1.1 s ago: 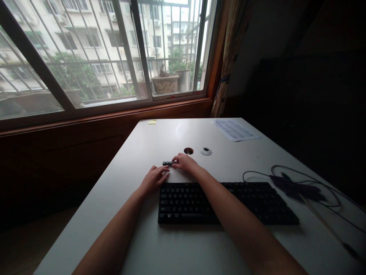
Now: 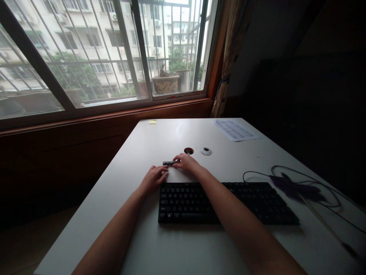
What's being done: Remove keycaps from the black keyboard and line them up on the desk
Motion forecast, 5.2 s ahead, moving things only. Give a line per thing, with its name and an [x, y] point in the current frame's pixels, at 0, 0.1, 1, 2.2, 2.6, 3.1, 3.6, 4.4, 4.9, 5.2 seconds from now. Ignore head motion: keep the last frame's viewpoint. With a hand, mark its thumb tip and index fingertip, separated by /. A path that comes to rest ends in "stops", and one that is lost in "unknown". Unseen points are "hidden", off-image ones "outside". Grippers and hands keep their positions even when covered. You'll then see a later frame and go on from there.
wire keycap puller with black handle: hidden [177, 160] [193, 155] [200, 175] [210, 171] [210, 172] [210, 173] [202, 175] [194, 182] [194, 184]
black keycap: hidden hidden hidden [189, 185] [197, 176] [199, 178] [199, 179] [191, 179] [180, 181] [180, 181]
left hand: [167, 174]/[169, 173] [167, 174]/[169, 173] [166, 173]/[167, 175] [170, 180]/[170, 182] [171, 180]/[171, 182] [183, 194]/[186, 187] [184, 191]/[186, 192] [167, 172]/[167, 175] [181, 182]/[179, 180] [179, 182]/[179, 179]
right hand: [174, 165]/[173, 161] [175, 165]/[174, 162] [190, 151]/[187, 157] [201, 169]/[198, 175] [213, 164]/[208, 169] [214, 165]/[209, 171] [215, 165]/[209, 171] [207, 170]/[202, 172] [195, 182]/[189, 180] [193, 186]/[187, 182]

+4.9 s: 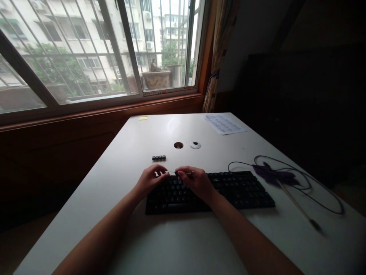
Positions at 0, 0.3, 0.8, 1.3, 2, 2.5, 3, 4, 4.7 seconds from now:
wire keycap puller with black handle: [180, 173] [180, 175] [180, 179] [180, 179] [186, 172] [181, 183] [179, 185] hidden hidden
left hand: [168, 174]/[167, 173] [167, 175]/[166, 172] [164, 171]/[165, 168] [164, 171]/[164, 167] [164, 172]/[162, 173] [167, 178]/[166, 179] stops
right hand: [181, 173]/[176, 172] [179, 177]/[173, 174] [176, 181]/[171, 176] [177, 181]/[171, 176] [185, 172]/[182, 172] [175, 183]/[171, 177] [174, 184]/[172, 180] stops

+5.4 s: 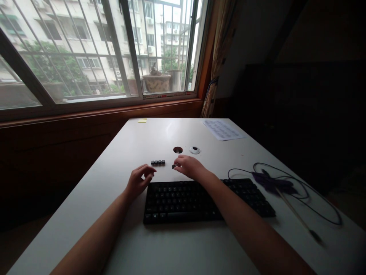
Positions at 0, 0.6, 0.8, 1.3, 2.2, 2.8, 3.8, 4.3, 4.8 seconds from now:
wire keycap puller with black handle: [178, 165] [171, 160] [171, 160] hidden hidden hidden hidden hidden hidden
black keycap: [173, 167] [170, 162] stops
right hand: [176, 168]/[175, 166] [171, 164]/[171, 161] [171, 163]/[170, 161] [169, 164]/[168, 160] [166, 160]/[167, 160] [167, 162]/[167, 160] stops

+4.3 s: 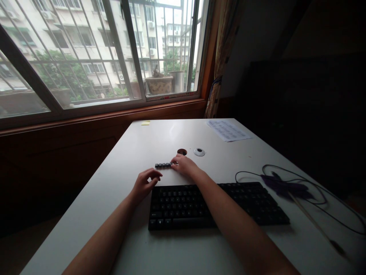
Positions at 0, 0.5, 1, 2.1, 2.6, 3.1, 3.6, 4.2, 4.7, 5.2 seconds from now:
left hand: [157, 178]/[162, 177] [158, 178]/[162, 178] [154, 172]/[157, 171] stops

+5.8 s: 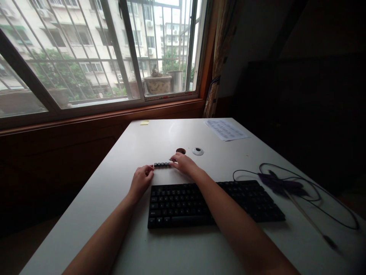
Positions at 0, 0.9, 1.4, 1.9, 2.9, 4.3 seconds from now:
wire keycap puller with black handle: [174, 161] [190, 176] [191, 178] [192, 180] [185, 181] [186, 182]
black keycap: hidden [185, 187] [185, 187] [185, 186] [172, 184] [168, 179]
left hand: [151, 172]/[155, 171] [159, 177]/[163, 177] [161, 180]/[165, 179] [161, 180]/[165, 180] [170, 189]/[173, 181] [165, 182]/[167, 179]
right hand: [171, 163]/[171, 160] [189, 168]/[189, 175] [188, 174]/[190, 181] [194, 174]/[194, 181] [189, 177]/[186, 178] [190, 177]/[187, 179]

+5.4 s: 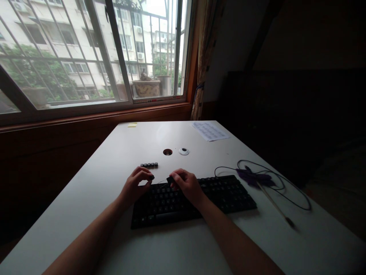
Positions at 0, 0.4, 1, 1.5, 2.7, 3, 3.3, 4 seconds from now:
black keycap: [153, 177] [153, 178] [152, 180] [154, 181] [159, 185] stops
left hand: [151, 181]/[153, 179] [151, 182]/[154, 179] [152, 184]/[153, 179] [154, 186]/[154, 182] [156, 189]/[157, 184] stops
right hand: [173, 174]/[171, 177] [172, 175]/[171, 178] [174, 174]/[170, 175] [172, 177]/[168, 179] [163, 190]/[161, 185] stops

